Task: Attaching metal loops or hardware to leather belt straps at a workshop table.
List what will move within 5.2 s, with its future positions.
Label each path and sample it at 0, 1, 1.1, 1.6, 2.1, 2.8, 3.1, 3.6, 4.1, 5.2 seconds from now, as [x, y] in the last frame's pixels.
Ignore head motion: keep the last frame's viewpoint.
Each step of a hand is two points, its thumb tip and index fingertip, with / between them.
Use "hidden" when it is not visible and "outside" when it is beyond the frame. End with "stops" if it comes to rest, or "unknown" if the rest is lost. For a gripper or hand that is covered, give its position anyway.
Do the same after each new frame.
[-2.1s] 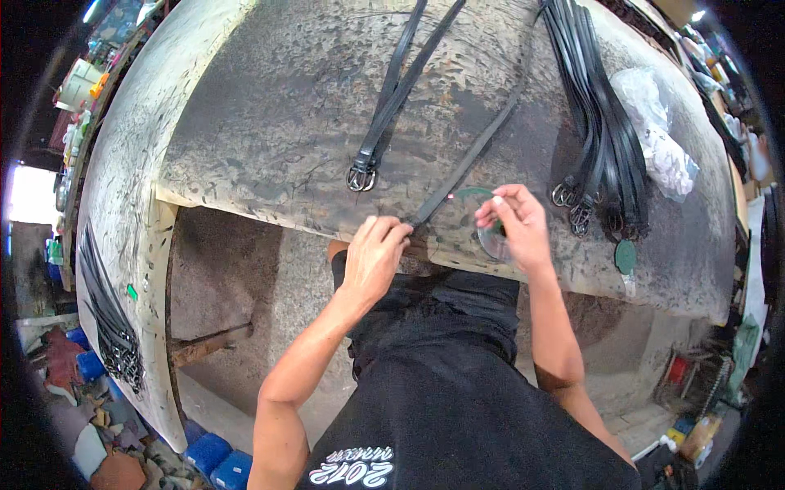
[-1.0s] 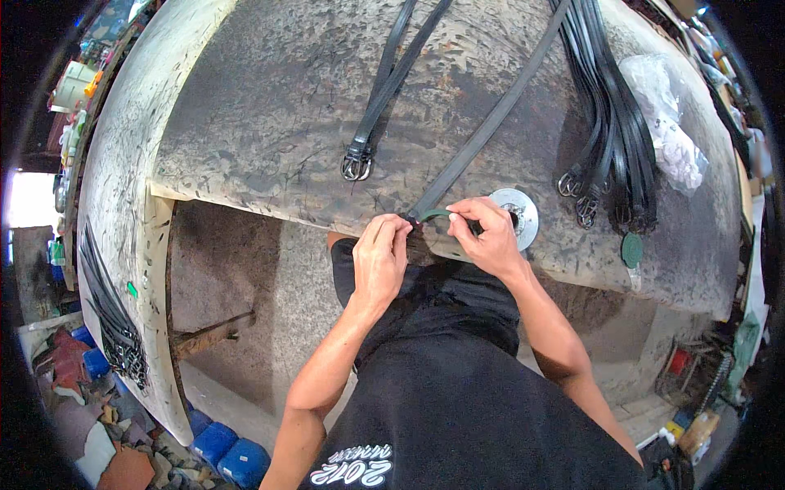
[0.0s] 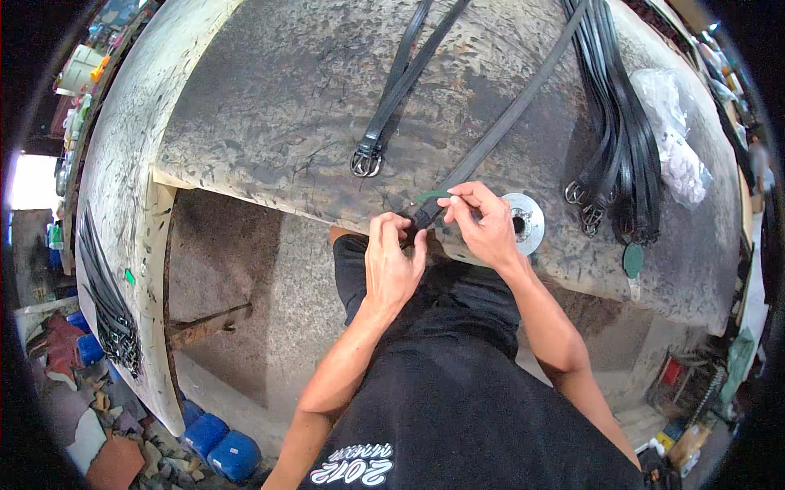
smoldering green incense coil piece: [442, 196] [442, 203] [442, 203] [442, 203] [442, 202] [441, 203] [442, 202] [442, 201] [437, 221] [456, 191]
left hand: [415, 233]/[406, 229] [421, 240]/[406, 228] [420, 239]/[407, 229] [415, 235]/[407, 229] [418, 238]/[408, 234] [413, 239]/[407, 233] [412, 239]/[406, 235] [408, 241]/[403, 236] [398, 241]/[396, 237] [405, 225]/[397, 222]
right hand: [454, 198]/[452, 194] [454, 203]/[454, 200] [453, 205]/[454, 202] [453, 205]/[454, 203] [453, 204]/[453, 201] [451, 206]/[452, 204] [452, 206]/[453, 203] [453, 207]/[453, 203] [448, 220]/[448, 217] [467, 194]/[461, 191]

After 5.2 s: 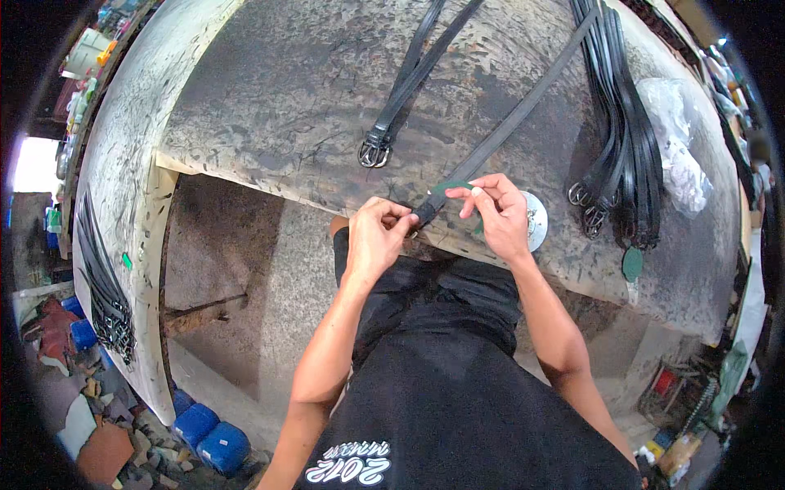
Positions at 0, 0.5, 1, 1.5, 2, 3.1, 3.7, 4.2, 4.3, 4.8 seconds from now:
black leather belt with buckle: [510, 124] [509, 124] [507, 124] [505, 124] [512, 120] [396, 112] [378, 46] [366, 77] stops
black leather belt with buckle: hidden hidden hidden hidden hidden hidden hidden [609, 101] [610, 105] [512, 115]
smoldering green incense coil piece: [464, 186] [436, 200] [432, 205] [433, 203] [517, 197] [422, 61] [439, 27] [619, 228] [613, 232] [517, 217]
left hand: [410, 218]/[402, 214] [398, 215]/[394, 217] [396, 215]/[394, 219] [386, 214]/[387, 218] [413, 219]/[397, 214] [310, 311]/[319, 310] [306, 186]/[307, 184] [573, 175]/[564, 160] [575, 173]/[563, 158] [405, 200]/[403, 188]
right hand: [473, 189]/[468, 187] [450, 202]/[447, 201] [445, 209]/[439, 205] [445, 206]/[441, 204] [526, 203]/[519, 199] [426, 47]/[422, 48] [450, 31]/[448, 36] [617, 236]/[611, 229] [612, 241]/[609, 234] [526, 229]/[522, 216]

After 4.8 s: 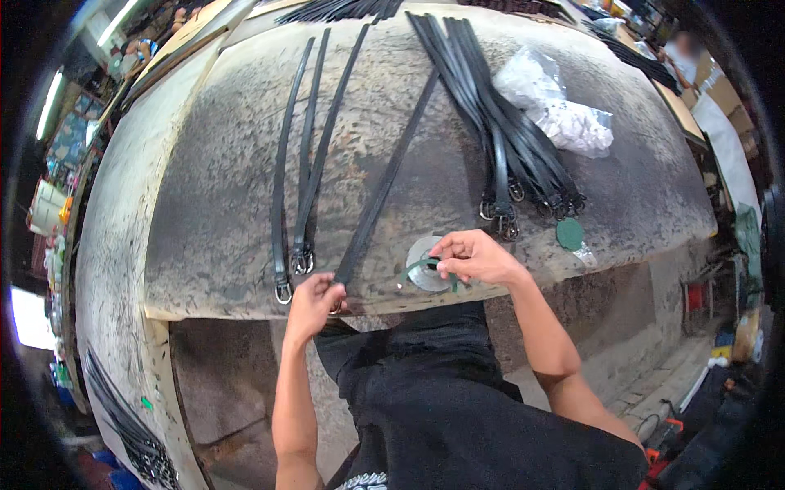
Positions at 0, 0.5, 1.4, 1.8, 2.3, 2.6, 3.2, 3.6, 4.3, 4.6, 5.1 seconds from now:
black leather belt with buckle: [386, 184] [382, 195] [375, 199] [375, 199] [372, 202] [373, 202] [372, 202] [360, 216] [370, 198] stops
smoldering green incense coil piece: [429, 261] [411, 243] [369, 284] [372, 284] [372, 285] [387, 260] [426, 255] [384, 214] [380, 224] [389, 262] [396, 262]
left hand: [343, 288]/[339, 279] [358, 317]/[342, 306] [346, 311]/[344, 309] [342, 309]/[342, 309] [344, 311]/[339, 308] [364, 311]/[349, 298] [360, 311]/[355, 300] [353, 322]/[342, 312] [378, 298]/[353, 280] [373, 305]/[359, 293] [372, 306]/[368, 296]
right hand: [441, 266]/[435, 258] [420, 254]/[414, 248] [379, 286]/[372, 279] [384, 284]/[374, 279] [384, 285]/[376, 279] [402, 264]/[394, 257] [439, 252]/[426, 246] [385, 218]/[383, 222] [385, 225]/[382, 224] [396, 267]/[396, 262] [403, 266]/[402, 261]

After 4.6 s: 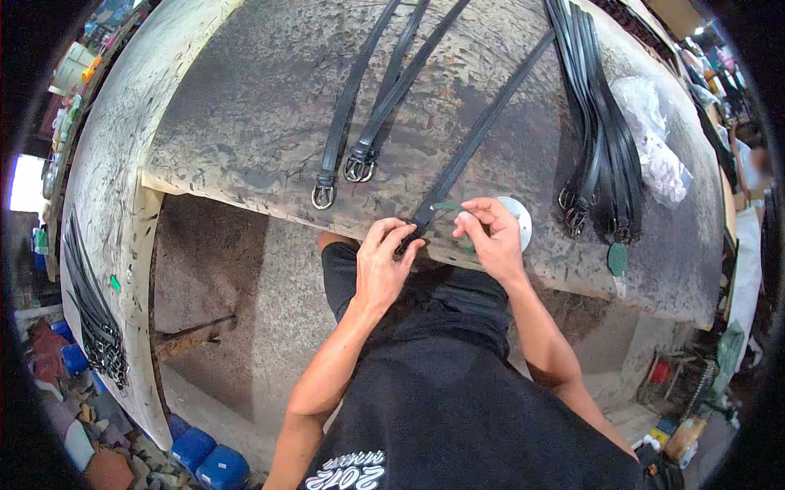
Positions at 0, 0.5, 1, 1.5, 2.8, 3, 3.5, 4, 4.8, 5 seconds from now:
black leather belt with buckle: [477, 135] [478, 135] [479, 136] [477, 136] [480, 130] [481, 130] [481, 130] [486, 134] [494, 136] [494, 137]
smoldering green incense coil piece: [456, 206] [464, 209] [441, 235] [435, 237] [428, 225] [425, 230] [422, 233] [494, 235] [439, 206] [440, 215]
left hand: [418, 245]/[410, 226] [416, 245]/[419, 234] [402, 245]/[402, 238] [402, 244]/[404, 237] [403, 241]/[397, 240] [396, 239]/[393, 238] [395, 237]/[393, 237] [413, 236]/[402, 226] [413, 233]/[412, 226] [408, 232]/[407, 227]
right hand: [463, 215]/[462, 209] [471, 216]/[471, 211] [447, 241]/[451, 236] [438, 244]/[445, 239] [431, 233]/[437, 227] [428, 236]/[432, 226] [426, 237]/[428, 227] [500, 234]/[498, 228] [452, 215]/[449, 209] [450, 220]/[450, 215]

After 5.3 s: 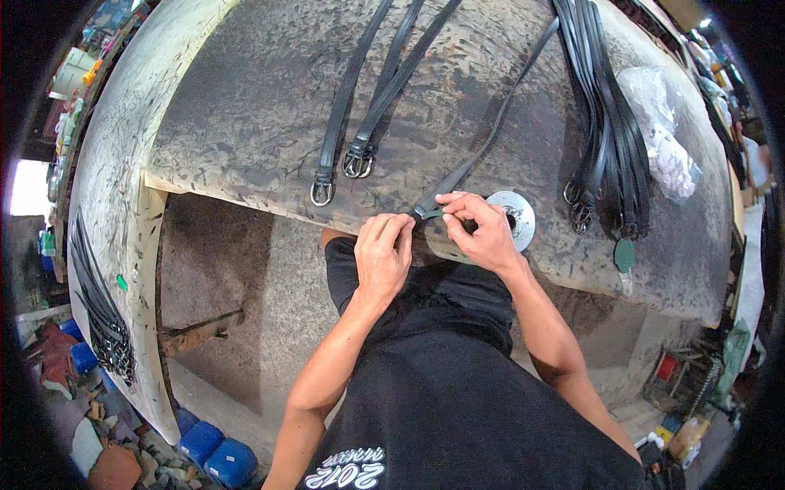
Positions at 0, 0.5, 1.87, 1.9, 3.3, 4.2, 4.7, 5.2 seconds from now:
black leather belt with buckle: [494, 129] [487, 128] [482, 123] [482, 123] [478, 127] stops
smoldering green incense coil piece: [438, 213] [440, 199] [431, 208] [431, 208] [434, 226] [424, 218] [423, 222] [496, 213]
left hand: [405, 224]/[405, 221] [411, 221]/[405, 213] [398, 215]/[393, 214] [399, 215]/[393, 214] [391, 226]/[390, 230] [395, 231]/[392, 229] [392, 231]/[392, 232] [420, 230]/[398, 219]
right hand: [448, 219]/[450, 214] [449, 204]/[447, 200] [443, 208]/[441, 203] [442, 208]/[442, 204] [444, 227]/[446, 224] [436, 220]/[437, 217] [433, 225]/[435, 219] [504, 214]/[503, 213]

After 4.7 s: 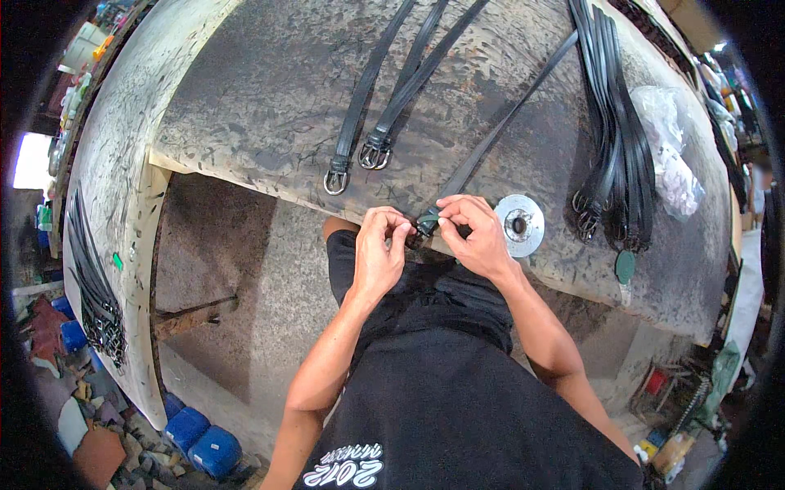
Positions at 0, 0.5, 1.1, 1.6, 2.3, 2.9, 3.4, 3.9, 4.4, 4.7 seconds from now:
black leather belt with buckle: [498, 129] [505, 132] [510, 134] [504, 112] [355, 101] [428, 11] [415, 38] stops
black leather belt with buckle: hidden hidden hidden hidden hidden hidden [619, 128] [506, 110] [505, 118] [507, 118]
smoldering green incense coil piece: [435, 218] [507, 215] [513, 235] [494, 115] [369, 46] [546, 126] [616, 244] [508, 226] [495, 186] [457, 180]
left hand: [404, 225]/[403, 226] [432, 226]/[409, 214] [425, 205]/[411, 205] [393, 205]/[404, 211] [278, 340]/[285, 344] [362, 118]/[351, 106] [584, 191]/[567, 171] [408, 208]/[399, 204] [409, 226]/[399, 211] [413, 215]/[407, 212]
right hand: [445, 222]/[447, 215] [516, 216]/[515, 216] [521, 241]/[519, 224] [499, 126]/[493, 127] [371, 46]/[365, 56] [545, 136]/[537, 138] [611, 256]/[610, 250] [516, 240]/[515, 223] [501, 197]/[494, 189] [467, 175]/[463, 176]

